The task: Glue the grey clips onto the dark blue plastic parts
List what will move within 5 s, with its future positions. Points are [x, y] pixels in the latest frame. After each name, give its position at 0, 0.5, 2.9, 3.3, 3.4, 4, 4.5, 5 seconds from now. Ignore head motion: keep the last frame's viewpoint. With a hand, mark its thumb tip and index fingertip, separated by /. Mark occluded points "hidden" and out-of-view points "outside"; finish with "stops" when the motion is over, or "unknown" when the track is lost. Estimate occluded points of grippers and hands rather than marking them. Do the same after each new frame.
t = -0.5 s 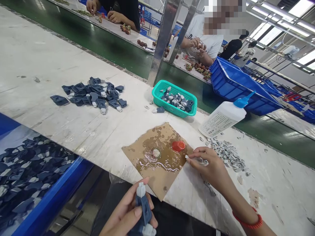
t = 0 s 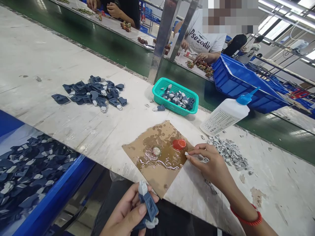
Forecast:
dark blue plastic part with grey tip: [146, 199] [151, 197] hidden [139, 190] [146, 193] [145, 190] [139, 191] [141, 192]
small grey clip: [187, 154] [186, 156] hidden [190, 182] [191, 185] [190, 186] [190, 185] [181, 170]
right hand: [188, 155]/[188, 155] [187, 158]/[186, 156] [220, 207]/[210, 194] [196, 198]/[193, 189] [195, 200]/[192, 192] [194, 189]/[193, 188] [196, 191]/[195, 187] [186, 171]/[184, 170]

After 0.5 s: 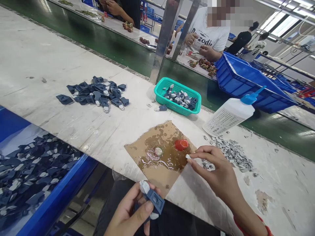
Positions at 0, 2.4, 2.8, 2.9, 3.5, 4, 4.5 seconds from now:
dark blue plastic part with grey tip: [153, 197] hidden [141, 190] [148, 193] [147, 190] [141, 190] [143, 192]
small grey clip: [188, 157] hidden [193, 183] [194, 186] [192, 186] [192, 186] [183, 170]
right hand: [189, 158]/[188, 156] [223, 208]/[213, 195] [198, 199]/[195, 190] [198, 201]/[194, 193] [197, 190]/[195, 189] [198, 192]/[197, 187] [188, 171]/[186, 170]

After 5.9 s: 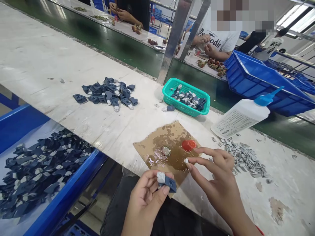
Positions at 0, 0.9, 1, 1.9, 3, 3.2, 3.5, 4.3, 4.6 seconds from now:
dark blue plastic part with grey tip: [167, 182] [165, 185] [165, 187] [171, 202] [168, 191] [167, 181] [186, 120] [173, 75] [171, 79]
small grey clip: [186, 161] [172, 186] [171, 188] [177, 202] [176, 193] [174, 183] hidden hidden hidden
left hand: [170, 184]/[164, 176] [169, 186]/[165, 180] [169, 189]/[166, 181] [172, 199]/[175, 195] [173, 194]/[169, 185] [172, 180]/[168, 173] [183, 120]/[185, 112] [177, 70]/[174, 70] [174, 74]/[173, 76]
right hand: [191, 161]/[188, 161] [179, 186]/[175, 184] [180, 188]/[173, 185] [177, 203]/[179, 208] [180, 202]/[177, 195] [179, 190]/[175, 182] [194, 126]/[187, 122] [174, 80]/[175, 79] [170, 86]/[171, 83]

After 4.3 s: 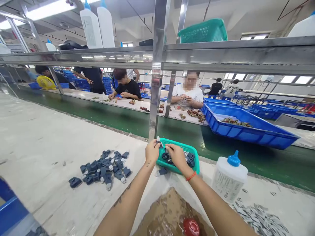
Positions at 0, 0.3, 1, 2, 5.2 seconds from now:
dark blue plastic part with grey tip: [160, 143] [160, 146] [163, 151] [157, 152] hidden
left hand: [162, 140]/[160, 138] [161, 142]/[161, 142] [162, 145]/[161, 144] [158, 144]/[159, 144] unknown
right hand: [163, 146]/[164, 144] [160, 151]/[161, 148] [161, 152]/[162, 149] [160, 149]/[162, 146] outside

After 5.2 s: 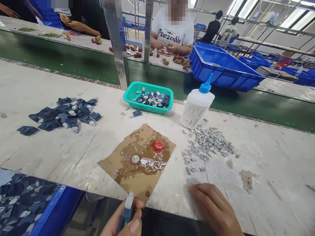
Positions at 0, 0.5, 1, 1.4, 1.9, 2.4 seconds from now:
dark blue plastic part with grey tip: hidden hidden hidden [95, 217] [109, 207] [116, 206]
small grey clip: hidden [191, 190] [165, 173] [146, 162] [143, 164] [126, 204]
right hand: [199, 196]/[190, 189] [196, 192]/[192, 186] [172, 173]/[169, 173] [148, 160]/[147, 162] [148, 163]/[146, 165] [134, 198]/[128, 201]

